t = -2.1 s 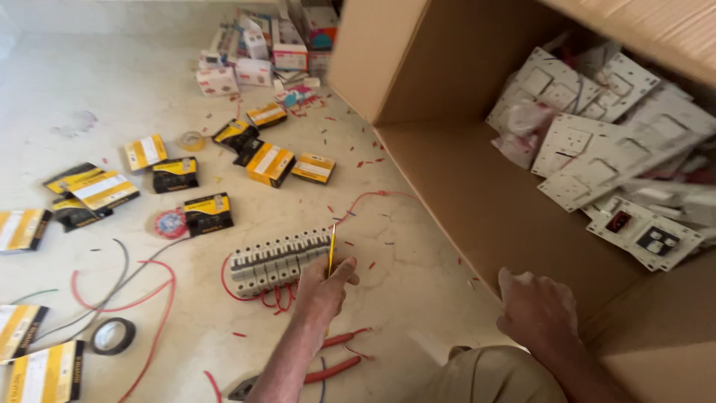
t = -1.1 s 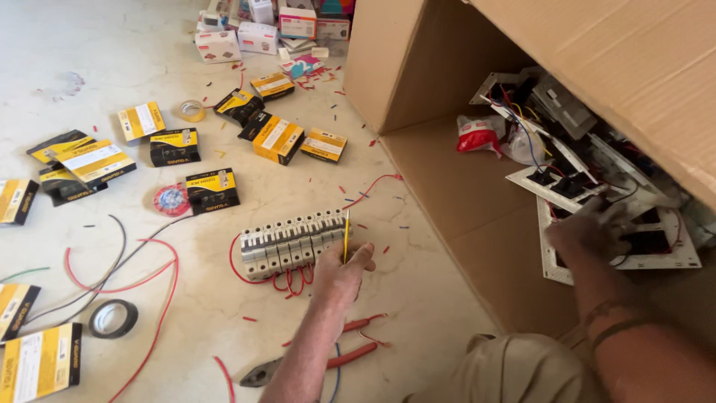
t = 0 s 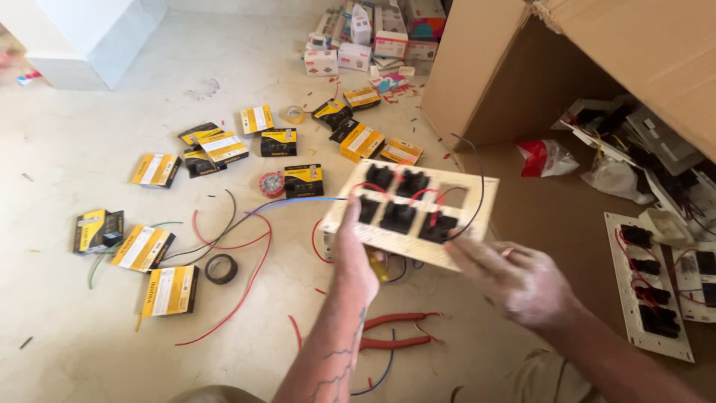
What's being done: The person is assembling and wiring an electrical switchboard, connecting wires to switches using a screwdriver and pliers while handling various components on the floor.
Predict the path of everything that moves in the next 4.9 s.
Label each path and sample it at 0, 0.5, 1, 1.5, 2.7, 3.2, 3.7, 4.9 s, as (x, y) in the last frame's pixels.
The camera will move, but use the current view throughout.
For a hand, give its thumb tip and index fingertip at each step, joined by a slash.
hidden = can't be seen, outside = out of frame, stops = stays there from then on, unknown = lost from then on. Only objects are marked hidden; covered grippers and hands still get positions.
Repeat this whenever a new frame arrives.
yellow-handled screwdriver: (377, 266) (337, 303) hidden hidden (298, 208) (325, 210) (307, 182) hidden
white switchboard with black switches and wires: (409, 209) (390, 220) (355, 229) (366, 269) (368, 292) (368, 292) (368, 292) (336, 252)
row of grey circuit breakers: (369, 218) (369, 218) (369, 218) (369, 218) (369, 218) (369, 219) (355, 190) (308, 208)
left hand: (352, 197)/(371, 199) (335, 231)/(347, 246) (317, 223)/(317, 230) (352, 279)/(333, 264) (325, 227)/(275, 211) (345, 240)/(318, 220) (334, 198)/(309, 198) (309, 240)/(295, 249)
right hand: (486, 268)/(455, 248) (444, 205)/(432, 218) (419, 215)/(408, 218) (409, 261)/(420, 273) (420, 233)/(447, 200) (404, 236)/(412, 190) (393, 204)/(402, 159) (389, 247)/(393, 245)

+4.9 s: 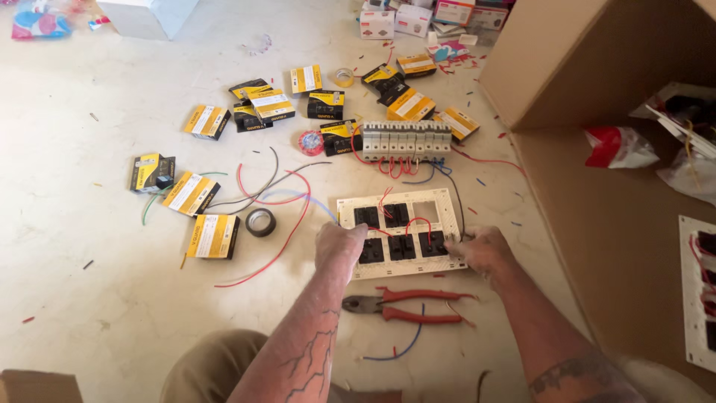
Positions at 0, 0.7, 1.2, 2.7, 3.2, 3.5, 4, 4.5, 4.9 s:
yellow-handled screwdriver: hidden hidden (403, 262) (497, 243) (495, 243) (493, 243) (493, 242) (484, 247) (483, 247)
white switchboard with black switches and wires: (402, 233) (410, 258) (410, 258) (410, 258) (415, 270) stops
left hand: (367, 224)/(350, 231) (333, 233)/(330, 242) (412, 243)/(408, 240) (363, 212)/(368, 210) (371, 231)/(383, 216) (379, 234)/(386, 219) (382, 245)/(387, 236) stops
right hand: (445, 244)/(448, 243) (462, 262)/(470, 241) (402, 294)/(402, 279) (482, 233)/(500, 240) (480, 234)/(494, 231) (478, 233)/(492, 232) (478, 232)/(490, 230) (470, 238)/(481, 233) (465, 240)/(477, 239)

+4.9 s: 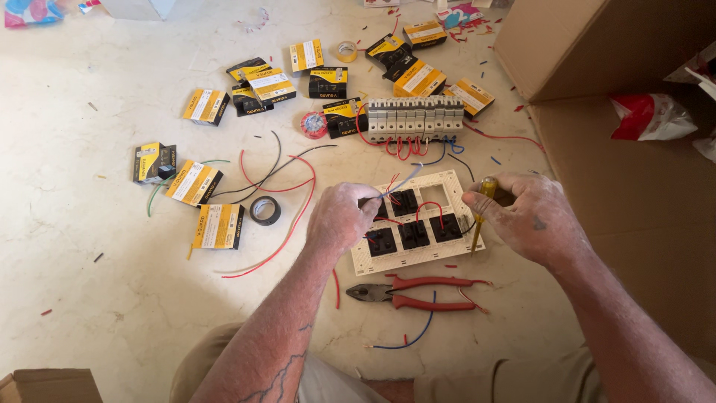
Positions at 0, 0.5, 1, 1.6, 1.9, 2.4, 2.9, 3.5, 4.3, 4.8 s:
yellow-handled screwdriver: (483, 206) (480, 208) (475, 212) (472, 208) (482, 195) (476, 193) (474, 194) (473, 194) (476, 193) (462, 204)
left hand: (376, 203)/(378, 197) (377, 203)/(379, 197) (379, 204)/(380, 197) (374, 202)/(368, 204) (375, 222)/(348, 217) (374, 222)/(348, 222) (374, 217)/(343, 209) (379, 222)/(345, 213) stops
right hand: (466, 198)/(478, 197) (464, 198)/(476, 196) (457, 201)/(467, 202) (454, 203)/(467, 199) (470, 186)/(484, 182) (479, 182)/(489, 185) (472, 186)/(483, 182) (470, 187)/(479, 181) (475, 183)/(487, 182) (457, 194)/(469, 195)

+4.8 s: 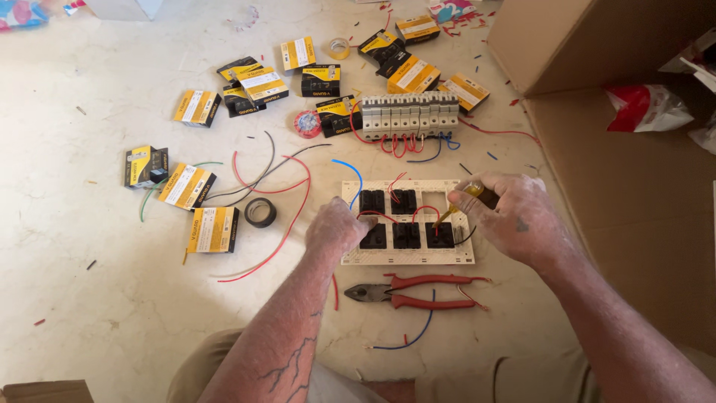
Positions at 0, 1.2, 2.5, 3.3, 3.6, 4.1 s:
yellow-handled screwdriver: (458, 204) (485, 195) (487, 204) (484, 205) (483, 203) (488, 198)
right hand: (453, 194)/(465, 194) (476, 197)/(495, 193) (481, 210)/(485, 198) (478, 207)/(485, 196) (476, 205)/(484, 195) (476, 206)/(477, 189)

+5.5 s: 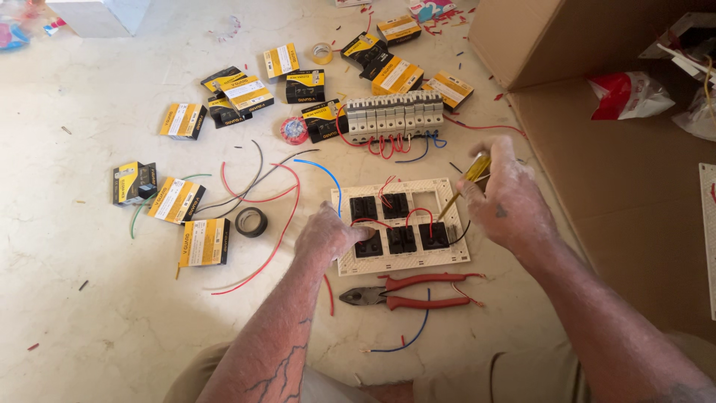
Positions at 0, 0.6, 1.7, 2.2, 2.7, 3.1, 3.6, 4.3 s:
yellow-handled screwdriver: (465, 184) (455, 190) stops
right hand: (460, 181)/(481, 153) (450, 190)/(461, 169) (446, 192)/(455, 171) (445, 193)/(456, 173) (445, 194)/(455, 174) (444, 194)/(455, 176) stops

